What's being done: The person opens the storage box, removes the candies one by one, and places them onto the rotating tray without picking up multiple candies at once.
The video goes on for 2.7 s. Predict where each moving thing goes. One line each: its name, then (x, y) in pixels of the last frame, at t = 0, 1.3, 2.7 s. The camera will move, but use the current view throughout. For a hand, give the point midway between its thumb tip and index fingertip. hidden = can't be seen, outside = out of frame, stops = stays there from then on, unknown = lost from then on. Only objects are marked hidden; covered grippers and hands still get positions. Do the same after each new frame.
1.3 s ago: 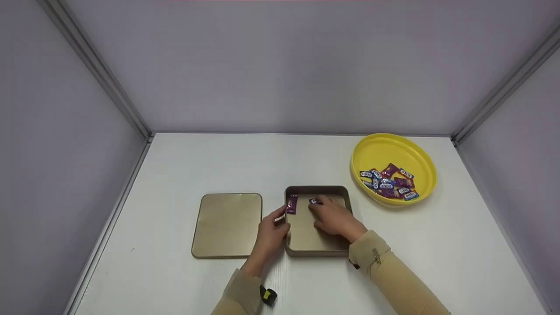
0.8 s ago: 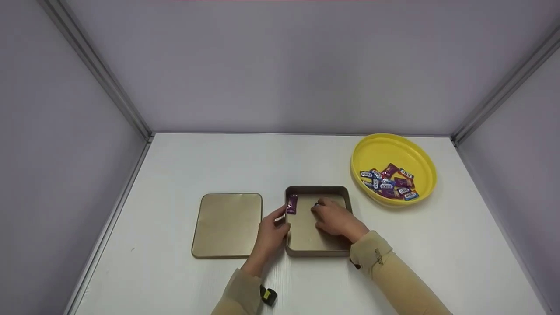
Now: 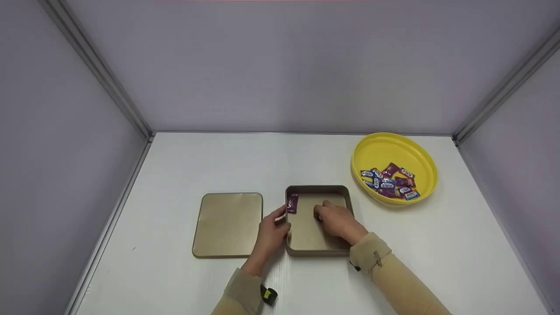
small candy with blue and white label: (318, 215) (320, 220) (357, 193)
right hand: (318, 218) (320, 220) (357, 197)

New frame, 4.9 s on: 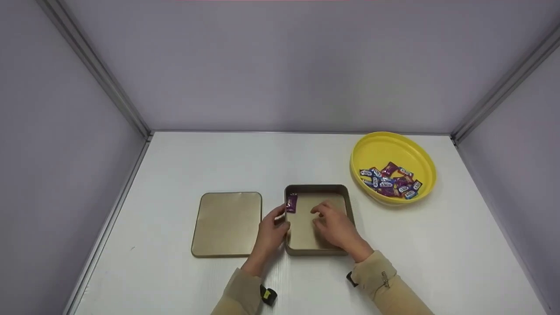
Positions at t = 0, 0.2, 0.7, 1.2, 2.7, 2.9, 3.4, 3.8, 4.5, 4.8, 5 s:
purple wrapped candy: (291, 203) (291, 203) (292, 203) (292, 202) (301, 219) (303, 220) (304, 226) (306, 227) (327, 208) (342, 193) (350, 185)
right hand: (312, 216) (302, 219) (292, 215) (289, 216) (300, 219) (301, 220) (303, 227) (303, 227) (322, 210) (338, 195) (347, 186)

